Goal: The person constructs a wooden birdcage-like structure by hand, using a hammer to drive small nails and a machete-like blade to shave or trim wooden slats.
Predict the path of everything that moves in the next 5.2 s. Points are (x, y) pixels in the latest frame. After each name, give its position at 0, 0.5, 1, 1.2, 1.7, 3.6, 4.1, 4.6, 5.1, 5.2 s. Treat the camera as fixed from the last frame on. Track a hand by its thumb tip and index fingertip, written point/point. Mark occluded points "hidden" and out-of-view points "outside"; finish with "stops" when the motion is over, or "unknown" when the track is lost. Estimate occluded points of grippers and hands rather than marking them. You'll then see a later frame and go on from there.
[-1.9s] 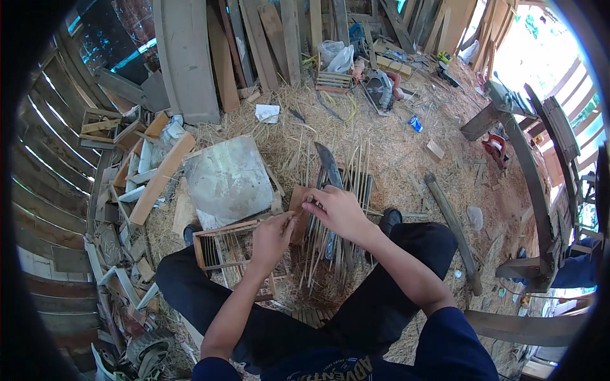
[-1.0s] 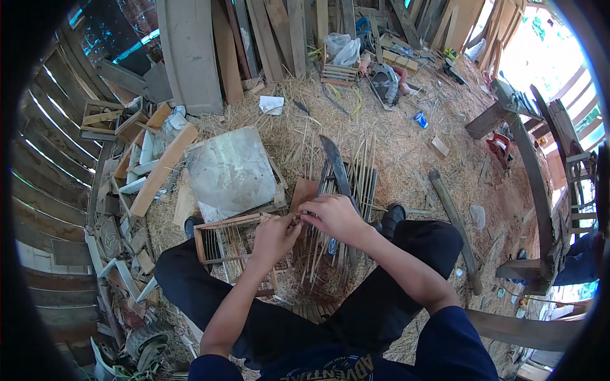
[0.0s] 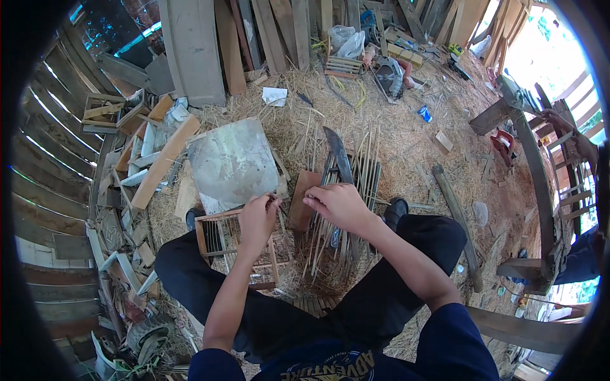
long thin bamboo strip: hidden hidden (307, 191) (326, 189) (305, 194) (393, 172) (397, 188) (398, 197) (384, 199) (384, 194)
left hand: (278, 201)/(273, 203) (290, 202)/(286, 200) (304, 229)/(309, 211) (318, 240)/(326, 220) (294, 220)/(302, 207) (368, 245)/(365, 236) (374, 247)/(371, 242) (359, 241)/(355, 238) (359, 244)/(351, 237) (359, 246)/(350, 237)
right hand: (307, 202)/(312, 198) (314, 188)/(318, 184) (341, 167)/(336, 157) (336, 178)/(339, 160) (317, 191)/(312, 169) (403, 180)/(403, 170) (407, 186)/(407, 178) (402, 187)/(403, 178) (386, 195)/(385, 187) (384, 195)/(383, 187)

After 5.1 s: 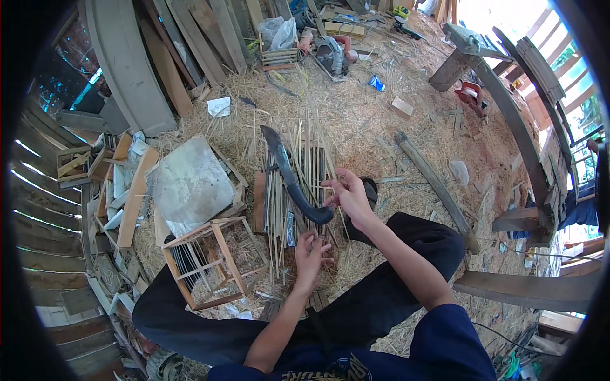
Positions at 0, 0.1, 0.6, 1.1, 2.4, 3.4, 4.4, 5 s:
machete with black handle: (288, 176) (288, 176) (288, 176) (288, 176) (288, 176) (288, 176) (289, 165) (251, 166)
short bamboo sliver: hidden hidden hidden (233, 216) (221, 204) (231, 191) (239, 199) (241, 203)
left hand: (319, 238)/(313, 231) (318, 239)/(311, 232) (260, 238)/(253, 216) (233, 225)/(230, 210) (216, 222)/(211, 210) (216, 218)/(200, 197) (238, 209)/(236, 200) (242, 208)/(240, 200)
right hand: (334, 181)/(334, 172) (331, 183)/(330, 174) (283, 207)/(287, 201) (240, 225)/(236, 215) (227, 209)/(219, 198) (235, 196)/(227, 185) (306, 210)/(302, 177) (272, 212)/(276, 198)

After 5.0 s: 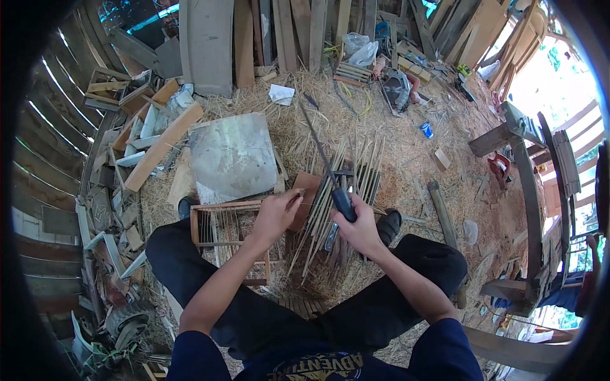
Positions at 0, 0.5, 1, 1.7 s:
machete with black handle: (326, 165) (305, 178) (304, 175) (295, 178)
right hand: (333, 214)/(337, 202) (316, 230)/(319, 219) (316, 230)/(319, 220) (310, 233)/(317, 216)

